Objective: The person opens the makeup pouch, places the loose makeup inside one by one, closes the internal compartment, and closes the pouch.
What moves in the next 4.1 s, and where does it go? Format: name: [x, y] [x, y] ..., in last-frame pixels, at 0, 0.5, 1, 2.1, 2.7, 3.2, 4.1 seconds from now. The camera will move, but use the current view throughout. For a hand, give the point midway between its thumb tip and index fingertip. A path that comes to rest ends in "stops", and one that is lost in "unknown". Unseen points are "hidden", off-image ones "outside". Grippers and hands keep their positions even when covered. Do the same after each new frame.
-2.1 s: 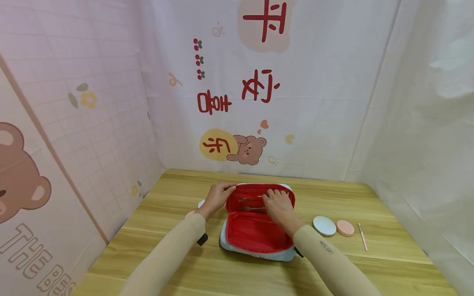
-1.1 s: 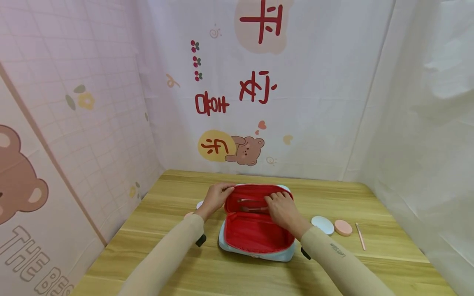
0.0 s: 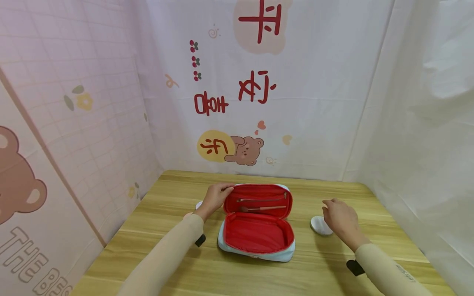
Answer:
thin pale pink makeup brush: [360, 237] [360, 237] [360, 237] [362, 234] [364, 231] [356, 214] [311, 199]
right hand: [326, 208] [358, 219] [364, 239] [373, 243] [371, 238] [362, 222] [319, 200]

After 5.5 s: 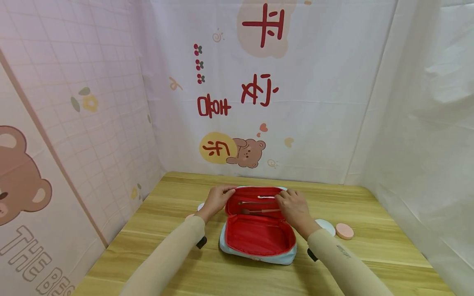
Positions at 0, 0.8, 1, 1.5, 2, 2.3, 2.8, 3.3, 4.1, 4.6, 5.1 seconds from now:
thin pale pink makeup brush: [272, 197] [265, 196] stops
left hand: [237, 190] [237, 190] [237, 190] [237, 190] [237, 190] [237, 190] [236, 191] [233, 202] [237, 217] [239, 223] [236, 223]
right hand: [282, 200] [267, 203] [267, 203] [266, 205] [274, 205] [281, 198] [291, 204] [291, 207] [286, 213] [282, 223] [282, 238]

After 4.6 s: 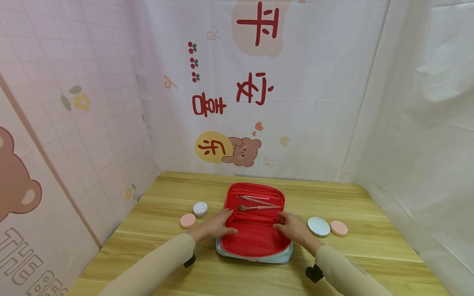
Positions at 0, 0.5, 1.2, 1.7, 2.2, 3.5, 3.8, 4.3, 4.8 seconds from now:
round peach-pink compact: [187, 220] [187, 220] [187, 220] [187, 220] [189, 220] [189, 219] [189, 220] [189, 213] [204, 209]
left hand: [235, 222] [232, 222] [214, 221] [195, 216] [187, 214] [189, 220] [189, 220] [192, 215] [206, 211]
right hand: [277, 221] [278, 237] [280, 244] [280, 249] stops

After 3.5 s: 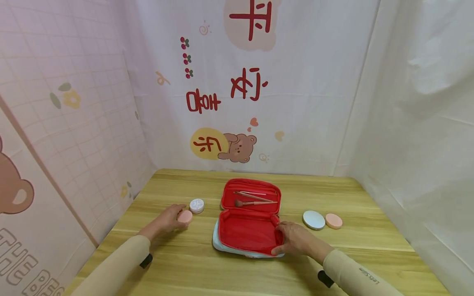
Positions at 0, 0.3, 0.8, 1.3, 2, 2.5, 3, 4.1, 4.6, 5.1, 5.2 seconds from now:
round peach-pink compact: [184, 216] [185, 217] [185, 210] [199, 206] [221, 209] [233, 213] [244, 218] [253, 228] stops
left hand: [186, 217] [186, 218] [188, 212] [202, 208] [225, 212] [237, 217] [248, 222] [256, 231] [255, 229] [249, 221] [247, 219]

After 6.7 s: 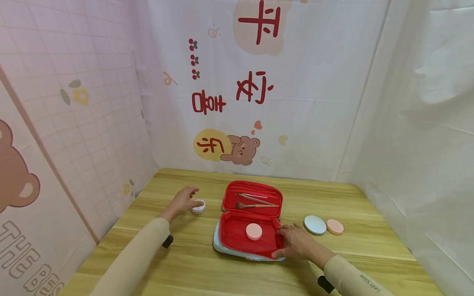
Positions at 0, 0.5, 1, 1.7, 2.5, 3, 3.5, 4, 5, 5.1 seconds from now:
small white patterned round jar: [199, 207] [199, 206] [199, 206] [200, 206] [213, 202] [221, 205] [228, 210] [234, 215] [238, 224] [238, 224]
left hand: [200, 198] [198, 203] [200, 206] [201, 208] [215, 204] [224, 208] [232, 214] [238, 219] [241, 228] [241, 228]

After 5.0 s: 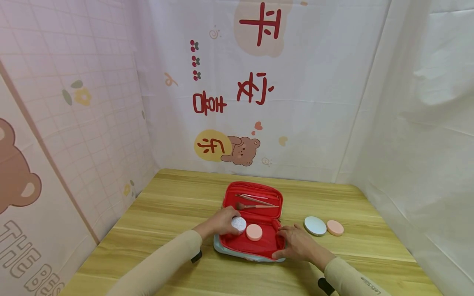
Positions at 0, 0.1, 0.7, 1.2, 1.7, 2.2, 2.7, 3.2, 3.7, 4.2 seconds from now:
left hand: [241, 228] [241, 228] [242, 226] [237, 228] [229, 243] [226, 247] stops
right hand: [277, 248] [277, 248] [276, 247] [276, 247] [276, 247] [278, 240] [304, 226] [315, 225] [315, 229] [311, 227]

